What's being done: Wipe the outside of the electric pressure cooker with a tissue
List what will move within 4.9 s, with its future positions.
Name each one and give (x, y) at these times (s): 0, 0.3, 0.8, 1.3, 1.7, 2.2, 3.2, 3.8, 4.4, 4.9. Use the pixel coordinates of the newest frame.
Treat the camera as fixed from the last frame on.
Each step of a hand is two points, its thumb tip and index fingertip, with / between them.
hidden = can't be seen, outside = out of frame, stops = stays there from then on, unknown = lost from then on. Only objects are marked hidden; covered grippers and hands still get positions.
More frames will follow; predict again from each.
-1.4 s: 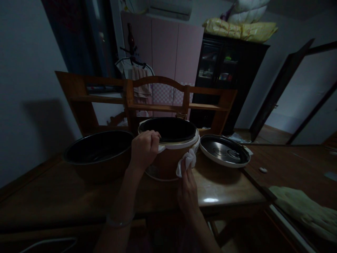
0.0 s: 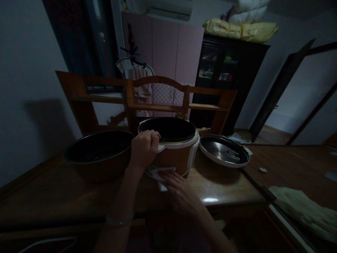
white tissue: (161, 174) (174, 176) (184, 156) (185, 162) (186, 162) (176, 161) (197, 156) (192, 144) (160, 166) (153, 171)
right hand: (170, 193)/(159, 181) (184, 191)/(173, 177) (188, 172)/(183, 156) (189, 179)/(183, 164) (185, 179)/(182, 164) (183, 176)/(174, 162) (201, 167)/(201, 160) (191, 155)/(192, 151) (168, 173)/(161, 166) (160, 179)/(151, 175)

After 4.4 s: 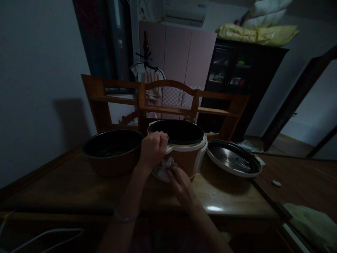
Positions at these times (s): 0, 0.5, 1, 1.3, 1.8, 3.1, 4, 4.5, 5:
white tissue: (167, 168) (160, 171) (189, 169) (168, 163) (163, 183) (194, 164) (186, 182) (213, 165) (196, 160)
right hand: (174, 176)/(168, 168) (166, 180)/(157, 175) (192, 177)/(185, 170) (174, 175)/(165, 166) (168, 192)/(163, 189) (195, 173)/(190, 170) (184, 186)/(184, 184) (210, 171)/(212, 172) (194, 167)/(193, 165)

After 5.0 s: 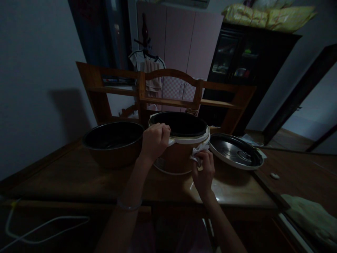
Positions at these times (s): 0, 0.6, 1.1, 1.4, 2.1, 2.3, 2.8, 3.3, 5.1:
white tissue: (199, 153) (180, 166) (197, 154) (191, 149) (196, 149) (184, 149) (166, 166) (215, 166) (215, 167)
left hand: (167, 126)/(170, 133) (167, 126)/(170, 134) (167, 126)/(170, 134) (166, 126)/(170, 133) (167, 127)/(170, 134) (167, 127)/(170, 133) (167, 126)/(171, 133) (166, 126)/(171, 132) (148, 116)/(157, 113)
right hand: (197, 159)/(195, 158) (181, 174)/(177, 169) (196, 162)/(192, 161) (190, 158)/(185, 153) (192, 160)/(190, 151) (182, 159)/(177, 149) (170, 176)/(164, 171) (214, 171)/(211, 168) (216, 169)/(213, 166)

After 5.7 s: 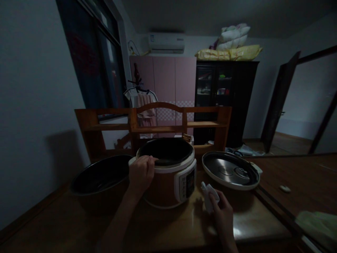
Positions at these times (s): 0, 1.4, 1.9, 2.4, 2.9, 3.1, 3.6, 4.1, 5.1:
white tissue: (209, 195) (199, 177) (191, 183) (202, 179) (196, 175) (195, 177) (199, 186) (222, 185) (208, 201)
right hand: (211, 194)/(210, 190) (197, 180)/(197, 174) (188, 187)/(190, 182) (201, 180)/(203, 174) (195, 178)/(196, 174) (194, 180)/(195, 175) (201, 186)/(201, 183) (221, 193)/(222, 190) (214, 194)/(208, 192)

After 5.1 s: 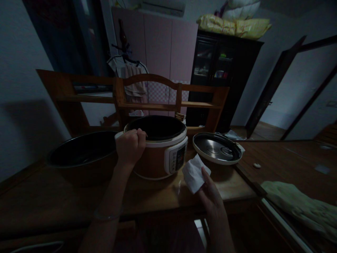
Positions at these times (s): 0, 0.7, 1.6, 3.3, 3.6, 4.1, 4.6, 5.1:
white tissue: (195, 173) (208, 153) (184, 153) hidden (183, 157) (180, 166) (181, 172) (186, 172)
right hand: (201, 167)/(196, 166) (206, 157)/(203, 154) (178, 163)/(176, 155) unknown

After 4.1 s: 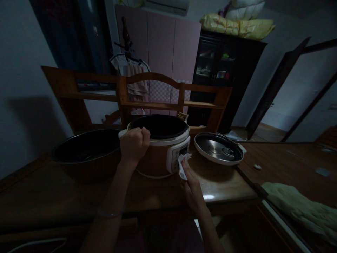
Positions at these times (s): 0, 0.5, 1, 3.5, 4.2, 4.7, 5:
white tissue: (183, 165) (183, 171) (188, 171) (188, 163) (187, 165) (195, 166) (189, 163)
right hand: (186, 181)/(185, 160) (187, 184)/(184, 165) (193, 177)/(188, 169) (188, 169)/(183, 162) (187, 172)/(184, 162) (195, 169)/(187, 170) (187, 170)/(183, 165)

